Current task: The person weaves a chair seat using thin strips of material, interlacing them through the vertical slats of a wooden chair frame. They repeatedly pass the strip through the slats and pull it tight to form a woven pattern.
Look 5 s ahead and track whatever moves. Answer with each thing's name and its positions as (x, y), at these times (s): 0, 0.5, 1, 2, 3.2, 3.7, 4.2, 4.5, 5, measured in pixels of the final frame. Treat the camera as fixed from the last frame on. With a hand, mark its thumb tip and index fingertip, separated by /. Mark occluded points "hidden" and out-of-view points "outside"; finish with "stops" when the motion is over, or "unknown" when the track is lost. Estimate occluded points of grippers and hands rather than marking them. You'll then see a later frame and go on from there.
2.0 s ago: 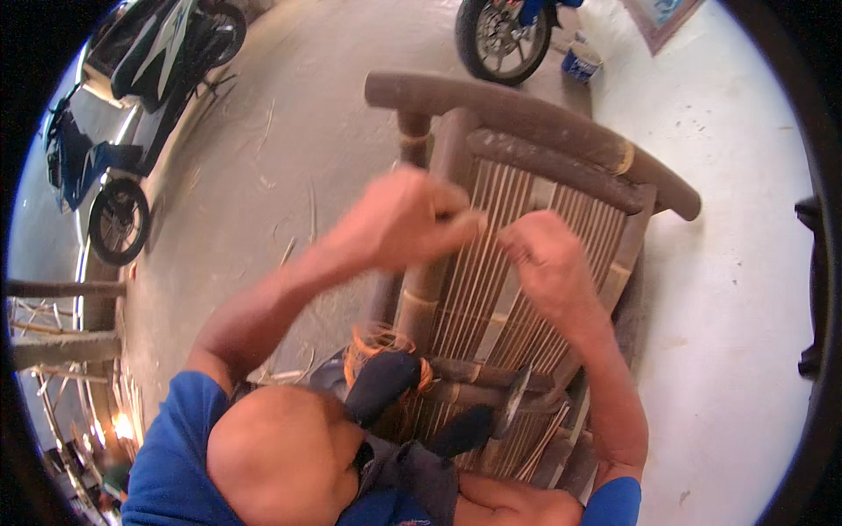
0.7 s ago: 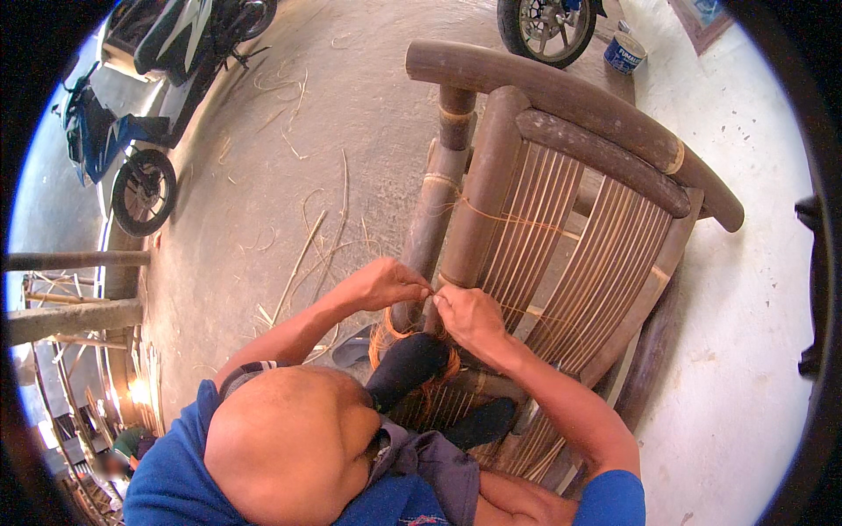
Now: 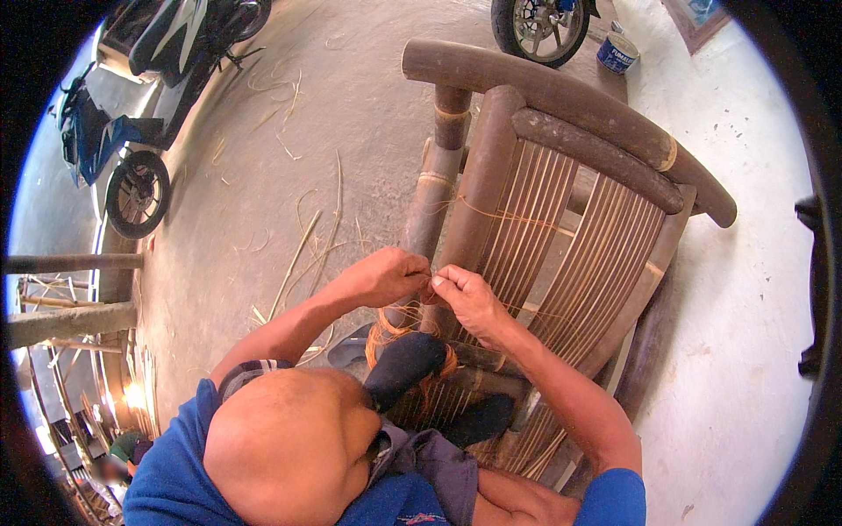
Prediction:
thin orange string: (432, 279) (443, 272) (448, 246) (535, 231) (620, 221) (545, 141) (513, 263) (520, 245) (509, 287)
left hand: (427, 282)/(422, 282) (442, 279)/(435, 280) (448, 239)/(439, 269) (521, 261)/(519, 260) (505, 262)/(485, 280) (351, 90)/(339, 89) (500, 308)/(478, 304) (524, 278)/(516, 310) (505, 241)/(524, 257)
right hand: (434, 276)/(428, 287) (444, 262)/(437, 276) (452, 239)/(448, 255) (560, 135)/(547, 149) unknown

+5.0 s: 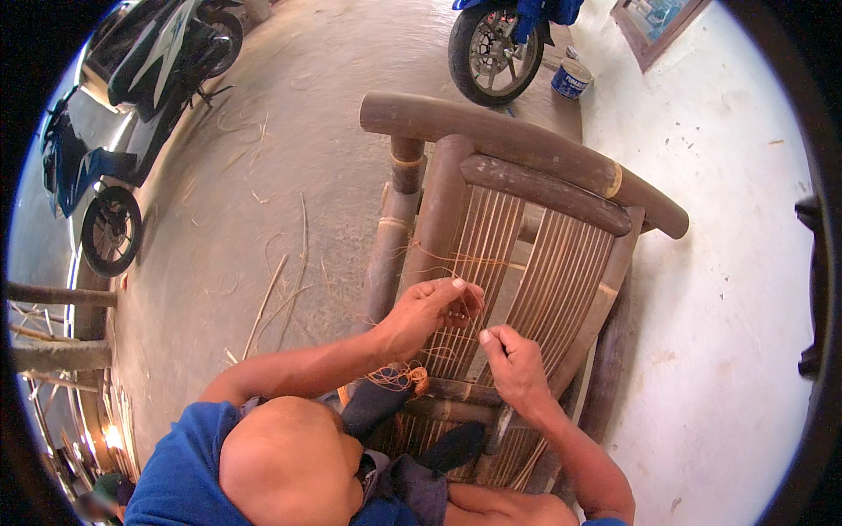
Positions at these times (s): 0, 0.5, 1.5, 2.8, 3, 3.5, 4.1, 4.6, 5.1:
thin orange string: (467, 322) (463, 325) (485, 325) (472, 337) (475, 339) (479, 341) (466, 349) (469, 353) (480, 344)
left hand: (460, 280)/(479, 293) (457, 278)/(476, 287) (480, 320)/(480, 342) (461, 314)/(456, 335) (467, 339)/(455, 357) (456, 340)/(441, 356) (453, 359)/(439, 367) (453, 360)/(442, 363) (477, 344)/(469, 341)
right hand: (483, 336)/(485, 343) (470, 347)/(465, 358) (493, 327)/(490, 329) (488, 353)/(493, 334) (489, 345)/(495, 317) (507, 348)/(507, 343) (480, 361)/(480, 348) (486, 352)/(486, 352) (487, 345)/(488, 345)

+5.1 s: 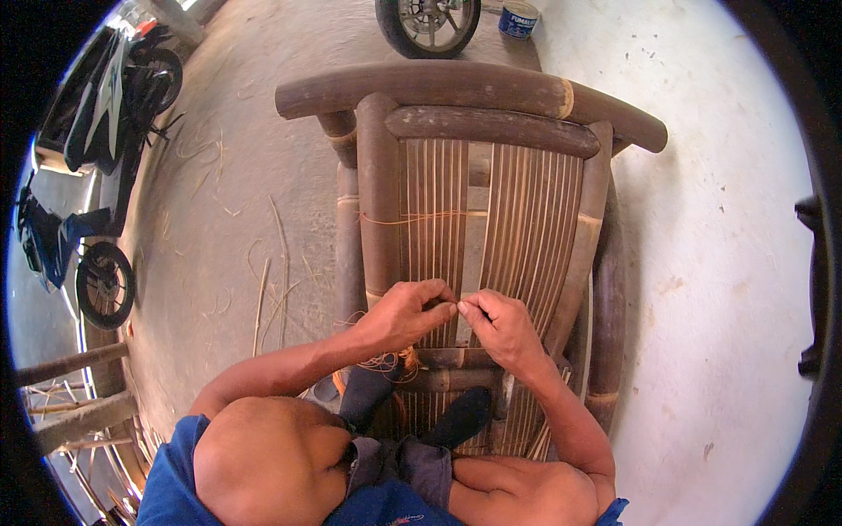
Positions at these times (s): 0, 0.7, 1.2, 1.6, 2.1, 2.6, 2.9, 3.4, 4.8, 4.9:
thin orange string: (457, 306) (452, 307) (456, 301) (440, 275) (460, 288) (517, 298) (534, 310) (544, 317) (502, 310) (502, 310)
left hand: (451, 307)/(446, 305) (445, 311)/(436, 317) (447, 298)/(438, 302) (423, 272)/(418, 281) (447, 281)/(440, 286) (508, 293)/(499, 299) (528, 307)/(520, 312) (533, 315)/(523, 320) (504, 300)/(502, 307) (501, 304)/(501, 308)
right hand: (462, 306)/(467, 306) (461, 306)/(465, 305) (471, 301)/(471, 300) (476, 307)/(486, 285) (486, 314)/(493, 317) (529, 321)/(536, 325) (542, 316)/(548, 320) (561, 317)/(560, 315) (502, 323)/(505, 315) (500, 324)/(504, 317)

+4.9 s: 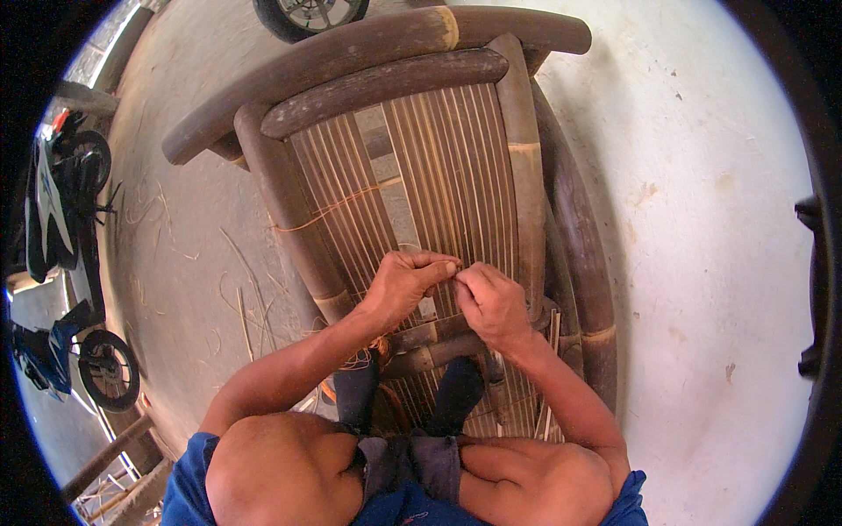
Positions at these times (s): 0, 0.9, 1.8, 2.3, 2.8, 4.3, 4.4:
thin orange string: (457, 272) (443, 275) (442, 281) (438, 280) (431, 277) (404, 277) (404, 276)
left hand: (453, 268)/(456, 270) (436, 276)/(437, 285) (436, 287)/(432, 282) (432, 284)/(430, 277) (427, 280)/(428, 287) (397, 260)/(417, 233) (397, 248)/(421, 222)
right hand: (460, 288)/(462, 279) (450, 286)/(450, 279) (446, 287)/(443, 284) (444, 285)/(445, 278) (440, 288)/(442, 279) (411, 319)/(412, 316) (410, 319)/(411, 315)

